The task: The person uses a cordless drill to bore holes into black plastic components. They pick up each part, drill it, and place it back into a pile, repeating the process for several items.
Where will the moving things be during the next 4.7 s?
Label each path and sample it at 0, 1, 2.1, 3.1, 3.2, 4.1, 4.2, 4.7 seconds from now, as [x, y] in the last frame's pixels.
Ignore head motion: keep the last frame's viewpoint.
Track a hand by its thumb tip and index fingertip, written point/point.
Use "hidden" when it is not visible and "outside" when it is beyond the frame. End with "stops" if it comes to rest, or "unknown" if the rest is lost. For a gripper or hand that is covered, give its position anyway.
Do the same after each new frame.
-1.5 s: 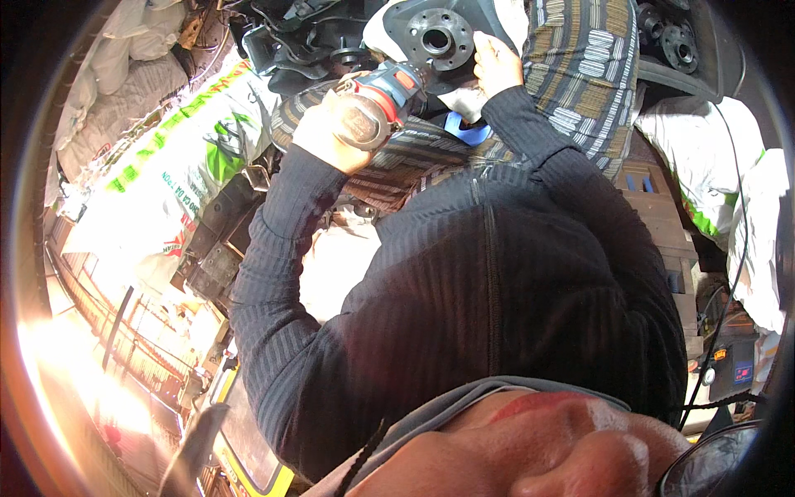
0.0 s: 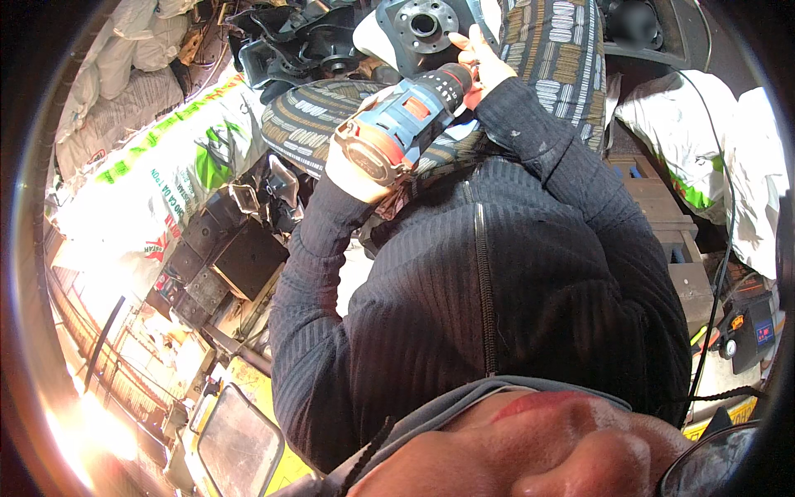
blue and red cordless drill: [400, 121] [380, 101] [391, 86] [384, 134] [381, 136] [360, 113] [365, 110] [360, 53]
left hand: [415, 150]/[407, 99] [394, 131]/[379, 78] [397, 91]/[391, 55] [397, 163]/[396, 135] [395, 164]/[394, 136] [375, 143]/[375, 103] [372, 141]/[369, 93] [368, 67]/[364, 38]
right hand: [476, 29]/[448, 38] [463, 54]/[452, 57] [439, 59]/[445, 70] [474, 45]/[450, 47] [475, 46]/[451, 48] [456, 48]/[448, 49] [455, 43]/[445, 46] [468, 45]/[457, 43]

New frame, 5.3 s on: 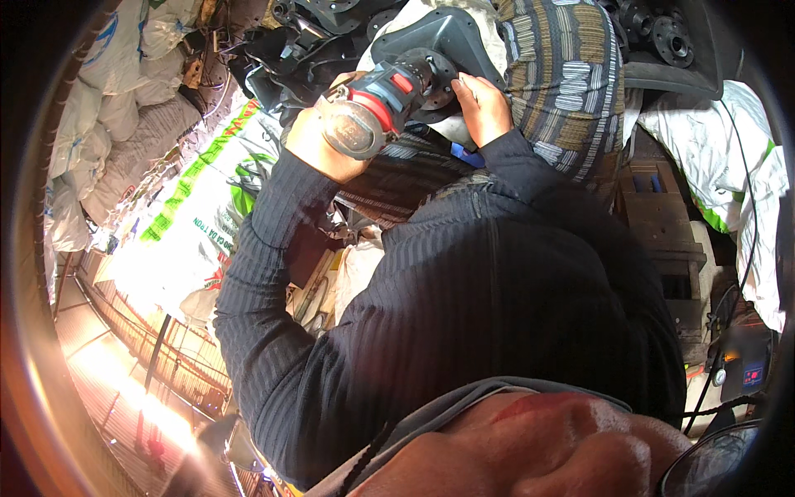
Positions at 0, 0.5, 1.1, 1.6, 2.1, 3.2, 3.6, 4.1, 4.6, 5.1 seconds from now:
blue and red cordless drill: [375, 104] [376, 82] [431, 213] stops
black plastic horn with flange: [437, 68] [434, 68] [338, 33] [306, 48] outside stops
black plastic horn: hidden hidden hidden [367, 126] [343, 164] [433, 75] stops
round perforated flange: hidden hidden hidden hidden hidden hidden hidden outside [430, 55] [420, 73]
handful of small screws: hidden hidden hidden hidden hidden hidden hidden [625, 99] [533, 118] [517, 108]
left hand: [378, 132]/[369, 86] [388, 127]/[377, 106] [369, 228]/[356, 205] [373, 140]/[359, 137] [344, 170]/[343, 170] [499, 22]/[491, 10] outside [475, 29]/outside [468, 71]/[416, 39] [403, 198]/[391, 172]
right hand: [455, 84]/[459, 75] [454, 76]/[458, 68] [350, 26]/[354, 11] [304, 33]/[313, 29] [324, 59]/[333, 57] [700, 55]/[690, 44] [694, 78]/[688, 59] [624, 70]/[603, 41] [513, 92]/[505, 82] [494, 76]/[488, 80]

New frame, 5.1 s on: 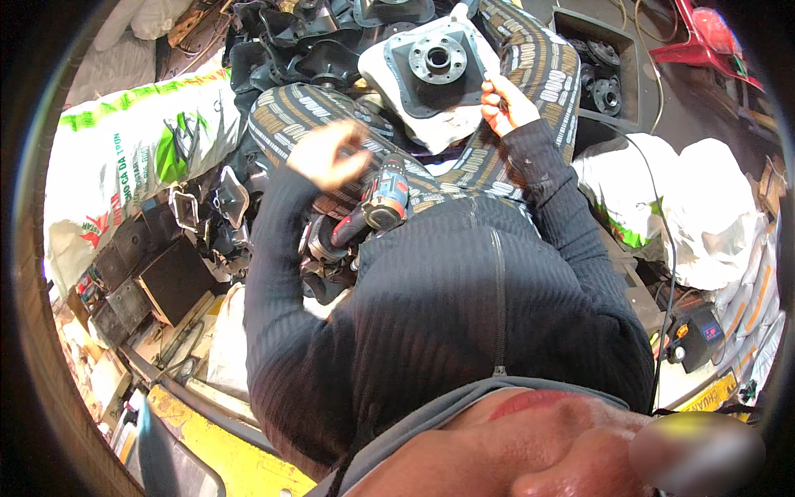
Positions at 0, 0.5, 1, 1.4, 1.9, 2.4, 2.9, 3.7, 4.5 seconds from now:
blue and red cordless drill: [376, 205] [339, 163] [354, 139] [359, 148] [338, 81] [352, 60] [357, 39] [355, 40] [366, 46]
round perforated flange: [437, 58] [437, 58] [437, 58] [437, 58] [432, 62] [428, 68] [420, 62] [419, 65] [424, 70]
handful of small screws: [502, 107] [476, 116] [477, 117] [475, 122] hidden hidden hidden hidden hidden
left hand: [380, 157]/[374, 131] [363, 198]/[354, 168] [376, 174]/[365, 150] [396, 183]/[385, 149] [370, 109]/[352, 77] [382, 81]/[370, 50] [386, 60]/[380, 27] [383, 68]/[381, 36] [397, 67]/[394, 42]
right hand: [494, 77]/[486, 81] [461, 86]/[454, 92] [463, 87]/[455, 92] [457, 91]/[444, 98] [471, 58]/[467, 57] [448, 61]/[449, 68] [443, 54]/[443, 62] [441, 59]/[442, 67] [447, 66]/[451, 74]

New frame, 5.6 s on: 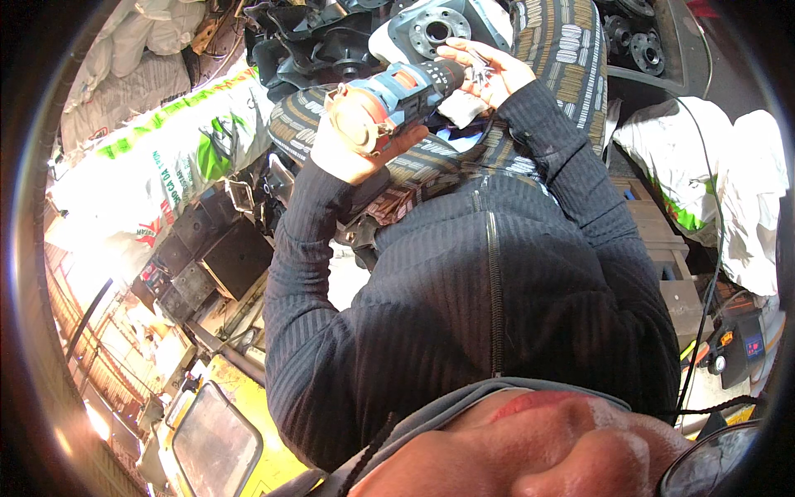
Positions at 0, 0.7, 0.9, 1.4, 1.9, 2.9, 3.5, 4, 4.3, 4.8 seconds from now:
blue and red cordless drill: [389, 102] [372, 111] [373, 111] [361, 81] [385, 72] [399, 109] [405, 118] [415, 121] [388, 78] [395, 65]
handful of small screws: [479, 75] [475, 85] [473, 88] hidden hidden [480, 88] [483, 86] [481, 84] [481, 92] [479, 95]
left hand: [419, 138]/[403, 101] [400, 145]/[385, 111] [388, 144]/[381, 108] [382, 109]/[369, 81] [404, 94]/[388, 65] [429, 151]/[400, 111] [425, 149]/[411, 118] [432, 156]/[413, 94] [417, 117]/[392, 74] [419, 92]/[393, 64]
right hand: [480, 47]/[454, 45] [461, 63]/[454, 59] [458, 64]/[450, 63] [469, 64]/[462, 68] [458, 58]/[457, 65] [485, 57]/[454, 61] [476, 65]/[472, 58] [475, 63]/[468, 59] [473, 67]/[460, 64] [470, 73]/[459, 64]

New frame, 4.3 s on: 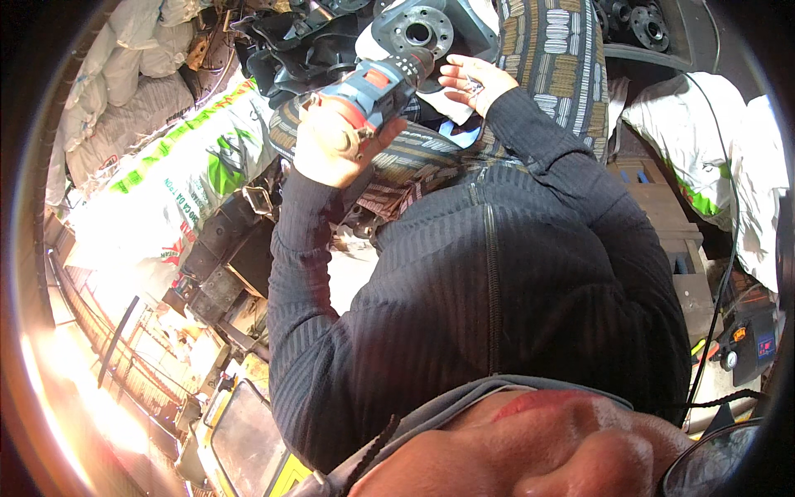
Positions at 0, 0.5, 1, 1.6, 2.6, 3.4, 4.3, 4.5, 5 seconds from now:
blue and red cordless drill: [369, 97] [379, 76] [392, 66] [395, 46] [357, 166] [359, 140] [343, 72] [355, 45] [361, 33]
round perforated flange: [419, 32] [419, 32] [420, 33] [421, 34] [421, 35] [421, 35] [427, 41] [426, 42] [423, 50]
left hand: [403, 133]/[374, 90] [405, 103]/[376, 76] [400, 103]/[381, 69] [417, 82]/[391, 56] [400, 183]/[381, 147] [400, 162]/[379, 126] [375, 101]/[359, 65] [383, 77]/[365, 48] [383, 64]/[364, 26]
right hand: [462, 62]/[450, 59] [460, 69]/[449, 60] [447, 59]/[441, 76] [446, 54]/[445, 71] [458, 64]/[436, 67] [448, 56]/[432, 63] [466, 52]/[456, 52] [470, 41]/[462, 42] [446, 41]/[451, 42]

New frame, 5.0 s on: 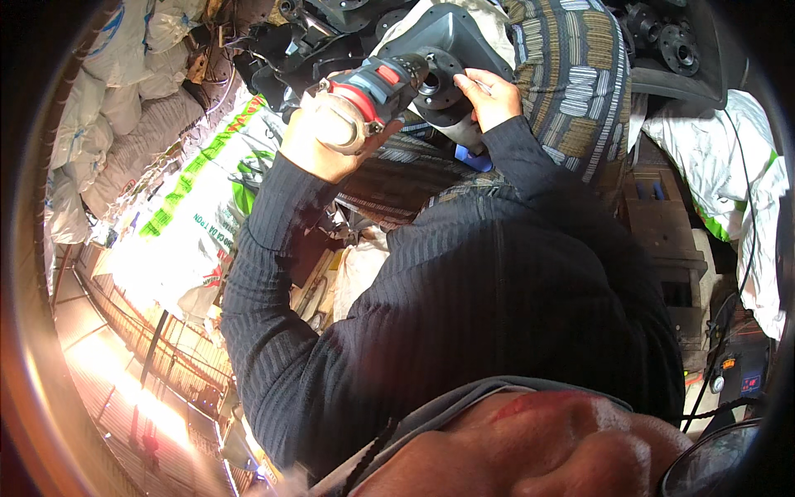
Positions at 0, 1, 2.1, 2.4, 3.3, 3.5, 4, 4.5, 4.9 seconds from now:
blue and red cordless drill: [364, 99] [432, 220] [409, 240] stops
black plastic horn: [445, 62] [433, 47] outside stops
round perforated flange: [432, 78] [436, 41] outside stops
black plastic horn: hidden hidden hidden [354, 107] [290, 87] [302, 93] hidden hidden hidden
black plastic horn: hidden hidden [310, 209] [310, 209] [310, 209] [310, 209] [310, 209] [306, 206] [237, 221]
left hand: [392, 132]/[366, 86] [430, 238]/[414, 196] [346, 108]/[337, 109] [360, 119]/[357, 110] [308, 98]/[314, 97] [337, 121]/[332, 123] [360, 138]/[361, 138] [319, 169]/[314, 161] [240, 167]/[237, 155]
right hand: [456, 77]/[461, 71] [448, 53]/[451, 44] [555, 87]/[534, 48] [572, 79]/[547, 43] [593, 70]/[567, 41] [588, 71]/[561, 45] [582, 79]/[560, 50] [575, 80]/[547, 54] [561, 86]/[539, 64]

